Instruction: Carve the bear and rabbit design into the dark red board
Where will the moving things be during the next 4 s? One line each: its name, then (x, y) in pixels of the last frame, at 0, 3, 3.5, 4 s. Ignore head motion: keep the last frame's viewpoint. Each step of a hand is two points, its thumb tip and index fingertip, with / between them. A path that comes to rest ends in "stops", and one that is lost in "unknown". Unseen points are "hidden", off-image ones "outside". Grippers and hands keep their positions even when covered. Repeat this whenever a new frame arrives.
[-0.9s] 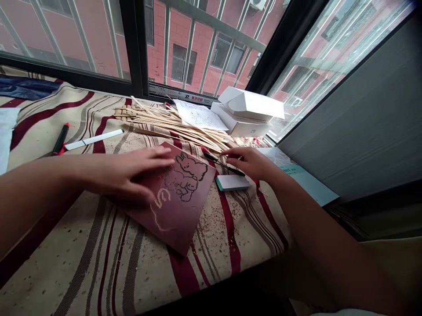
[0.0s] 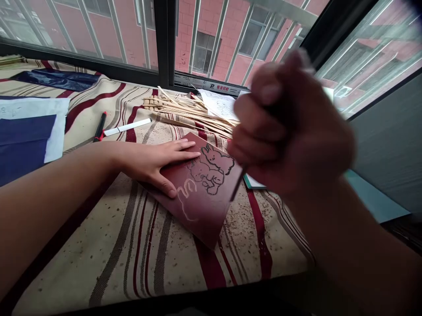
black-handled metal carving tool: (254, 149) (162, 152) (160, 149) (194, 158)
right hand: (240, 64)/(261, 103) (140, 139)/(152, 152) (134, 140)/(147, 154) (165, 108)/(181, 133)

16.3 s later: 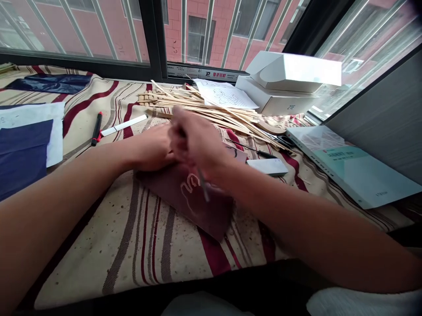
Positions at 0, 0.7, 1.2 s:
black-handled metal carving tool: (194, 162) (243, 130) (226, 132)
right hand: (169, 99)/(183, 128) (230, 47)/(241, 92) unknown

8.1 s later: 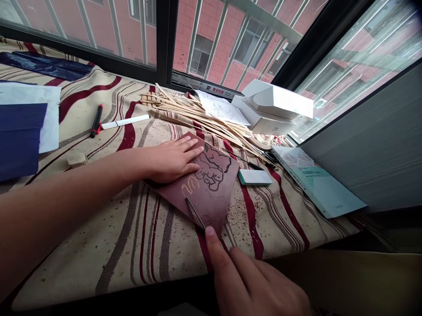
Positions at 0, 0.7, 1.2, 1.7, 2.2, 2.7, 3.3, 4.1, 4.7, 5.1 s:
black-handled metal carving tool: hidden (212, 226) (206, 224) (203, 220) (201, 219) (198, 217) (215, 228) (212, 230) (213, 232) (201, 219)

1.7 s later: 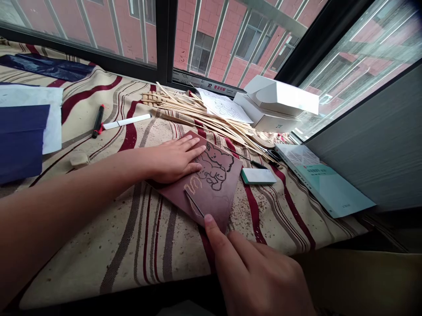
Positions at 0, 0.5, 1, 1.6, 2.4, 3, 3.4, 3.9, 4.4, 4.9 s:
black-handled metal carving tool: (207, 221) (205, 220) (201, 218) (219, 229) (216, 232) (217, 234) (205, 220) (204, 221) (218, 232) (224, 237)
right hand: (228, 248)/(208, 223) (226, 246)/(208, 224) (220, 244)/(204, 222) (241, 249)/(218, 227) (234, 248)/(211, 224) (233, 247)/(212, 224) (230, 250)/(209, 223) (224, 250)/(205, 223) (237, 250)/(214, 226) (244, 252)/(220, 233)

